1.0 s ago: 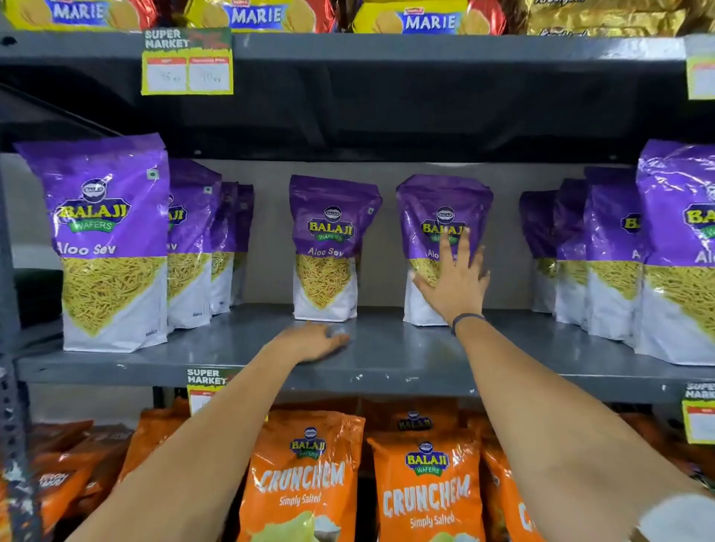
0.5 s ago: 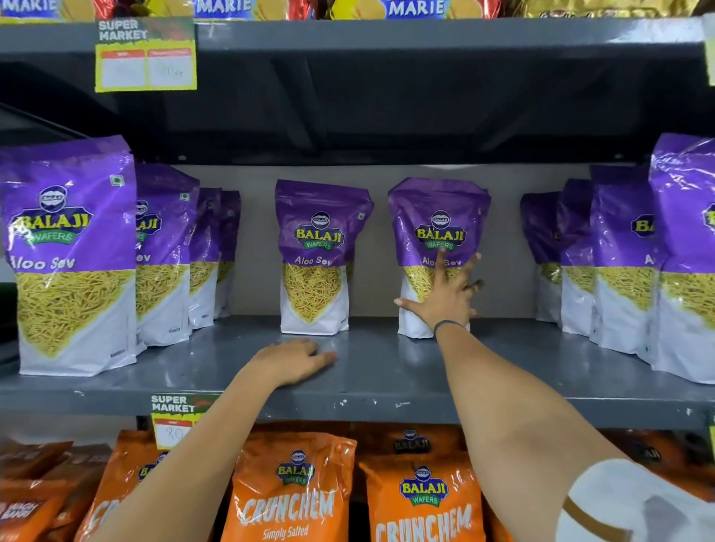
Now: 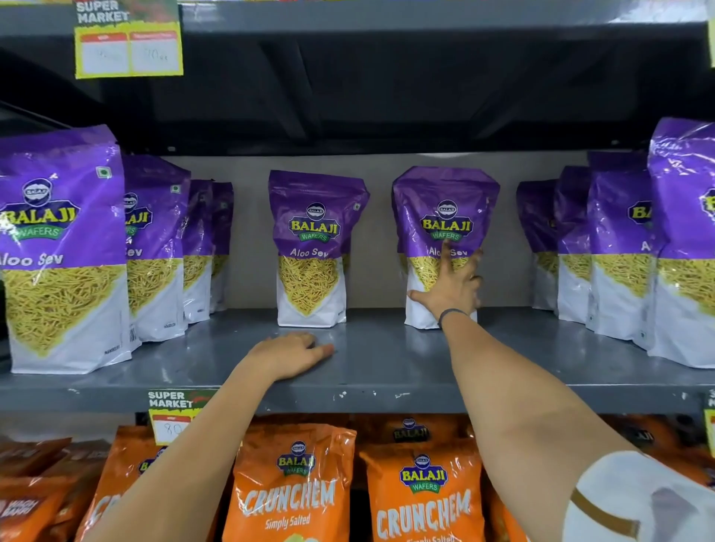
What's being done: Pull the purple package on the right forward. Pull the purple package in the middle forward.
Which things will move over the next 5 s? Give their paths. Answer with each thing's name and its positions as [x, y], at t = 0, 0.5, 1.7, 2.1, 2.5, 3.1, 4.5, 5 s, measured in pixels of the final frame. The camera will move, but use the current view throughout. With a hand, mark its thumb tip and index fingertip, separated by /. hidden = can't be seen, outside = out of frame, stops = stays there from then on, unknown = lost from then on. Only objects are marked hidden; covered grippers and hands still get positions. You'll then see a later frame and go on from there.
purple Balaji Aloo Sev package: [444, 248] [451, 248] [481, 248] [486, 247] [491, 247] [485, 248] [470, 250] [470, 250]
left hand: [333, 343]/[316, 346] [331, 342]/[314, 348] [333, 344]/[316, 339] [332, 344]/[315, 338] [333, 343]/[313, 337] [313, 331]/[297, 317] [238, 341]/[240, 342] [238, 342]/[239, 344]
right hand: [407, 294]/[445, 243] [413, 299]/[453, 244] [430, 315]/[483, 242] [433, 318]/[487, 242] [433, 318]/[490, 243] [422, 300]/[497, 239] [277, 294]/[317, 243] [274, 298]/[315, 242]

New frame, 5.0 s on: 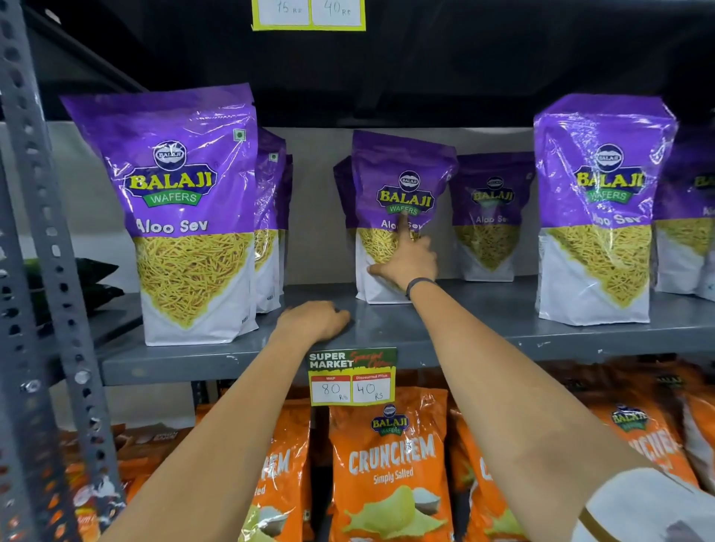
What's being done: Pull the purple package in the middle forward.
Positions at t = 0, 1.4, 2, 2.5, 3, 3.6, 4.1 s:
purple Balaji Aloo Sev package: [399, 218] [426, 213] [426, 215] [424, 215] [414, 217] stops
right hand: [369, 268]/[406, 213] [381, 289]/[433, 201] [386, 291]/[449, 219] [375, 353]/[421, 289] [406, 313]/[412, 288] [379, 299]/[431, 253] [373, 299]/[431, 245]

